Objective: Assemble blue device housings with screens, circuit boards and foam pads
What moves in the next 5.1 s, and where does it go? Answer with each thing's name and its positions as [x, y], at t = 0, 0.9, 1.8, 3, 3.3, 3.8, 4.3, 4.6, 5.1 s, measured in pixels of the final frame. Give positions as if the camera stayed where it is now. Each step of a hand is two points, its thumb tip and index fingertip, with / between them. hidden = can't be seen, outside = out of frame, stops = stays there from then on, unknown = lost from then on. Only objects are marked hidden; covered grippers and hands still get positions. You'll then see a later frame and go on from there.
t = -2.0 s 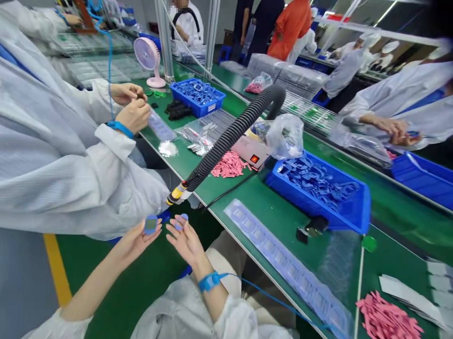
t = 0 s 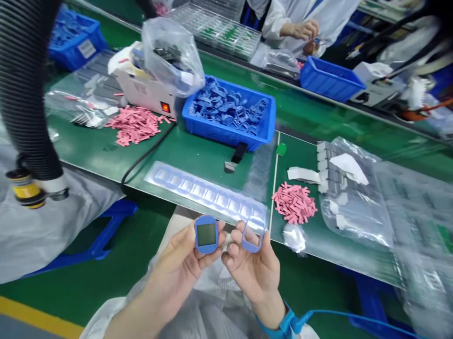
blue device housing with screen: [206, 234] [273, 234] [286, 239] [305, 255] [292, 253] [288, 249] [289, 256] [288, 251] [290, 257]
thin blue faceplate with clear window: [253, 235] [292, 240] [295, 244] hidden hidden hidden hidden hidden hidden
left hand: [198, 227]/[210, 222] [272, 234]/[271, 225] [280, 249]/[285, 233] [300, 263]/[310, 253] [304, 259]/[306, 255] [274, 248]/[291, 248] [280, 257]/[292, 252] [287, 258]/[289, 249] [287, 261]/[287, 253]
right hand: [262, 230]/[232, 228] [281, 254]/[303, 226] [286, 259]/[314, 230] [309, 257]/[306, 250] [294, 256]/[295, 250] [281, 252]/[297, 238] [299, 253]/[304, 248] [297, 254]/[303, 251] [297, 259]/[296, 253]

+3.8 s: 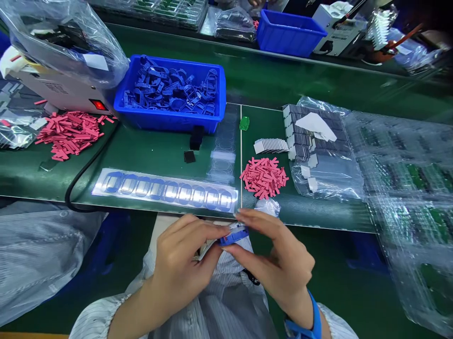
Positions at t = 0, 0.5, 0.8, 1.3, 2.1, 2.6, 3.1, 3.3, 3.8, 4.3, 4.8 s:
blue device housing with screen: [233, 236] [231, 245] [230, 241] [233, 246] [230, 225] [234, 225] [230, 232] [237, 246] [238, 232] [217, 239] [193, 235]
left hand: [223, 238]/[233, 236] [227, 247]/[232, 242] [229, 249]/[230, 238] [228, 251]/[228, 242] [224, 224]/[226, 226] [228, 230]/[229, 224] [225, 234]/[226, 228] [231, 246]/[234, 237] [226, 244]/[239, 218] [209, 220]/[228, 205] [187, 227]/[202, 216]
right hand: [228, 241]/[239, 223] [244, 239]/[242, 234] [241, 240]/[242, 237] [244, 245]/[236, 241] [236, 233]/[235, 218] [229, 227]/[236, 223] [244, 233]/[232, 226] [250, 241]/[237, 235] [245, 227]/[240, 220] [216, 229]/[210, 226] [241, 117]/[249, 120]

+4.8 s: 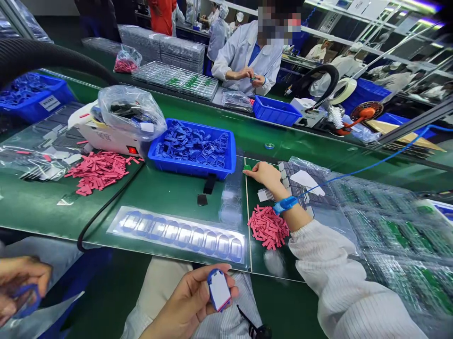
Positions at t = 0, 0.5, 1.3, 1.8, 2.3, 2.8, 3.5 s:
blue device housing with screen: [219, 289] [216, 274] [225, 284] [225, 284] [227, 286] [231, 279] [252, 296]
small green circuit board: [247, 169] [229, 249] [254, 271] [231, 284] [231, 288] [235, 288] hidden
left hand: [214, 279]/[224, 267] [204, 269]/[216, 254] [219, 285]/[224, 262] [227, 297]/[223, 268] [229, 295]/[222, 272] [229, 287]/[230, 270] [243, 299]/[253, 283]
right hand: [248, 167]/[254, 170] [251, 257]/[240, 255] [255, 282]/[249, 256] [240, 296]/[234, 270] [243, 297]/[231, 277] [248, 306]/[240, 281] [258, 295]/[253, 290]

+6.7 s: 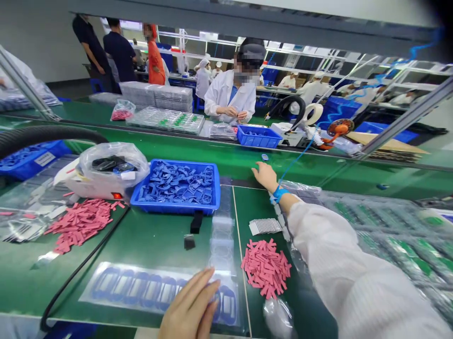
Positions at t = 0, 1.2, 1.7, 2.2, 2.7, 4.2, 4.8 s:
clear strip of blue faceplates: [159, 292] [159, 292] [159, 306] [158, 312] [159, 308] [167, 302] [167, 302]
left hand: [214, 296]/[222, 276] outside/[214, 280] outside/[205, 283] outside/[200, 282] [119, 311]/[115, 273] outside/[216, 338] outside

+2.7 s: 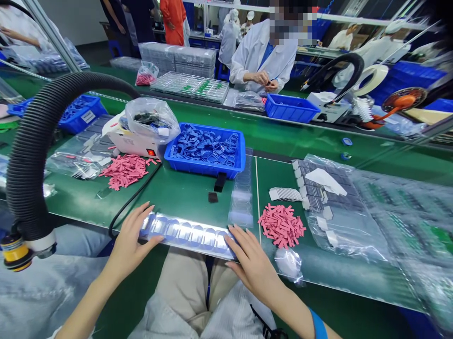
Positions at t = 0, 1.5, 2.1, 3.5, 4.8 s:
small dark LCD screen: hidden [246, 268] [263, 293] [271, 300] [275, 301]
left hand: [159, 232]/[154, 208] [237, 291]/[240, 252] [269, 313]/[269, 280] [280, 322]/[276, 286] [290, 328]/[281, 286]
right hand: [231, 257]/[225, 238] [256, 264]/[261, 261] [274, 284]/[277, 290] [280, 288]/[280, 294] [288, 296]/[283, 305]

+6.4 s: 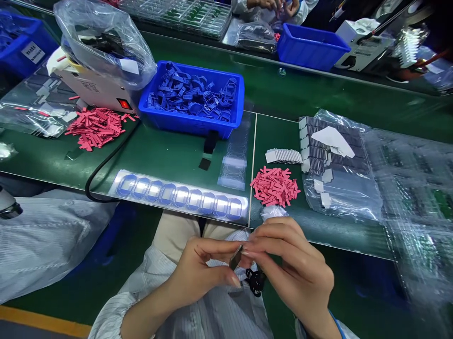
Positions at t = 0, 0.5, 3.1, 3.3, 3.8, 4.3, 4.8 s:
small dark LCD screen: [236, 257] [240, 259] [263, 207] [264, 207] [274, 200] [262, 224] [276, 216]
blue plastic housing frame: hidden hidden hidden [211, 81] [255, 238] [244, 241] [273, 215]
left hand: [248, 287]/[256, 253] [257, 291]/[255, 247] [220, 102]/[220, 94] [219, 84]/[217, 79] [263, 250]/[258, 244] [233, 240]/[254, 254] [261, 207]/[287, 202]
right hand: [252, 245]/[247, 249] [251, 247]/[248, 253] [263, 212]/[264, 201] [265, 212]/[269, 201] [271, 224]/[280, 203] [273, 249]/[264, 213] [284, 233]/[276, 200]

